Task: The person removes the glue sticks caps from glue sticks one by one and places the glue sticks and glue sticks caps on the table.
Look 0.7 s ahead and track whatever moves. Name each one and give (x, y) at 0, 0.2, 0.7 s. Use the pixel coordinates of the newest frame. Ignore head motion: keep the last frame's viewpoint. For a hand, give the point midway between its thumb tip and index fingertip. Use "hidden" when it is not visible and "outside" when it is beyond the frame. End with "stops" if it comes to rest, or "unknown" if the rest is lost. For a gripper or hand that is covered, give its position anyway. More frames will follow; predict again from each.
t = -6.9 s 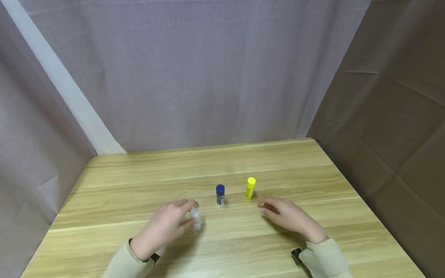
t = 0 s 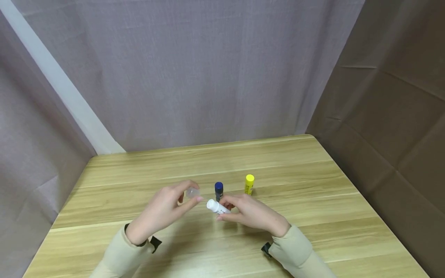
translucent glue stick cap: (193, 192) (186, 191) (176, 195)
left hand: (209, 194) (203, 193) (194, 195)

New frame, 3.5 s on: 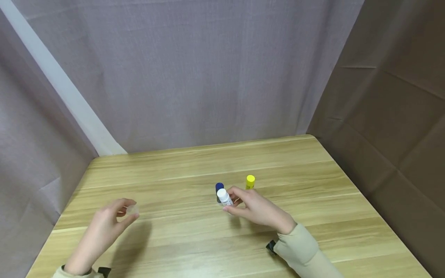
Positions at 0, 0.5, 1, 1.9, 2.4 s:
white glue stick: (226, 200) (227, 201) (227, 200) (227, 199) (241, 196)
translucent glue stick cap: (132, 210) (133, 229) (131, 235) stops
left hand: (146, 209) (146, 225) (147, 232) (145, 234) (147, 228)
right hand: (231, 204) (233, 205) (233, 204) (233, 203) (245, 199)

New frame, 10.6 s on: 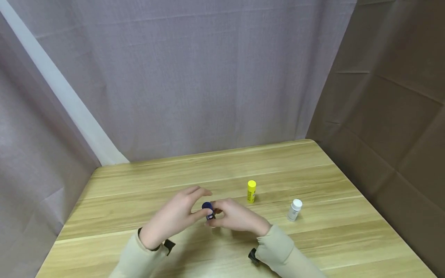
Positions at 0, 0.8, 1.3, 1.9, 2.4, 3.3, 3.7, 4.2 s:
left hand: (219, 201) (225, 210) (225, 210) (226, 209) stops

